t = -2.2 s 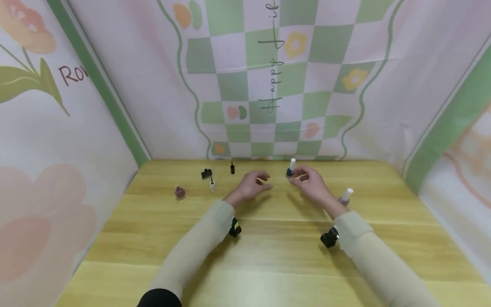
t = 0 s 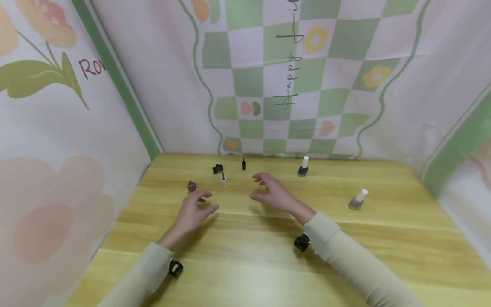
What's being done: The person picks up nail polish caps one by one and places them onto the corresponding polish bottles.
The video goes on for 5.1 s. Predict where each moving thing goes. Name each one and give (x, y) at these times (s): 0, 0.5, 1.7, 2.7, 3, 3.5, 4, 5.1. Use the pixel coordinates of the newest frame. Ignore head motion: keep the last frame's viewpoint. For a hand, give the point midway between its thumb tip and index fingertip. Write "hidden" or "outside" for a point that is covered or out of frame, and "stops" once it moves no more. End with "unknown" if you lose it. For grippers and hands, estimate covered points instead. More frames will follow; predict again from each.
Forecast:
plum nail polish bottle: (192, 187) (192, 187) (192, 187) (191, 186) (192, 186) (192, 186) (193, 186) (214, 186)
white polish cap with brush: (224, 182) (224, 182) (224, 182) (224, 180) (224, 181) (224, 181) (227, 180) (244, 184)
left hand: (225, 201) (205, 198) (201, 189) (203, 187) (203, 188) (203, 188) (205, 189) (229, 190)
right hand: (263, 185) (250, 187) (237, 183) (233, 181) (233, 181) (233, 181) (235, 181) (252, 186)

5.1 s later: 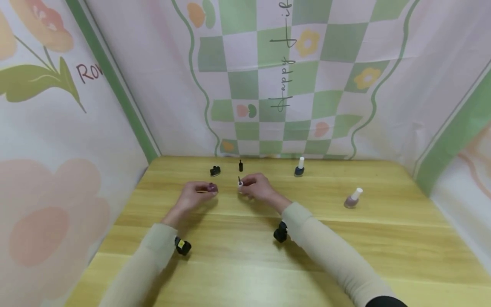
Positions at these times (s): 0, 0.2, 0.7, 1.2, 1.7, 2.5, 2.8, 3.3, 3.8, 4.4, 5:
plum nail polish bottle: (212, 188) (217, 188) (231, 190) (242, 192) (249, 190) (251, 192) stops
white polish cap with brush: (241, 185) (244, 186) (254, 186) (263, 189) (271, 190) (275, 188) (275, 187) (277, 184) stops
left hand: (226, 191) (231, 192) (244, 193) (255, 195) (263, 194) stops
right hand: (249, 186) (253, 188) (263, 188) (271, 192) (281, 192) (285, 190) (286, 189) (288, 185) stops

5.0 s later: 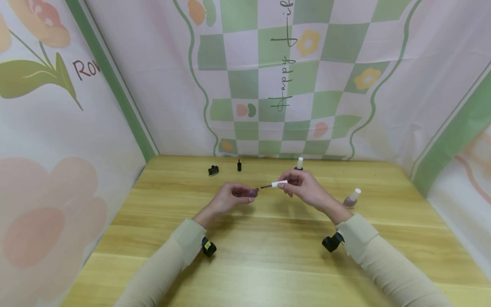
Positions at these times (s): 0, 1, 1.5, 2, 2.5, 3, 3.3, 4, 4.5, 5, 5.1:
white polish cap with brush: (278, 183) (276, 184) (274, 185) (272, 186) (270, 186) (270, 186) (270, 187) (268, 189) stops
right hand: (289, 184) (286, 184) (284, 185) (282, 185) (281, 186) (280, 187) (279, 187) (277, 189) stops

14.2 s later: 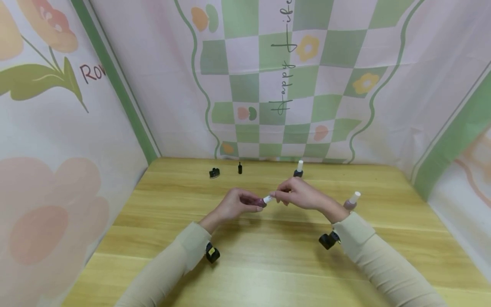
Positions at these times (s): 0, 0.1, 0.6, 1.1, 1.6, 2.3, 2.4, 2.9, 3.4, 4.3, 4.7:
plum nail polish bottle: (260, 203) (260, 203) (260, 203) (260, 203) (261, 203) (264, 198) (263, 195) (263, 189) (261, 182) (263, 173) (264, 170)
white polish cap with brush: (269, 198) (269, 198) (269, 197) (269, 199) (269, 199) (267, 188) (267, 187) (266, 180) (264, 172) (265, 164) (266, 161)
left hand: (273, 206) (273, 206) (273, 206) (273, 206) (274, 205) (276, 200) (277, 198) (275, 193) (273, 185) (275, 175) (276, 172)
right hand: (285, 198) (285, 198) (282, 198) (284, 199) (285, 198) (277, 186) (277, 186) (275, 179) (273, 173) (275, 164) (276, 161)

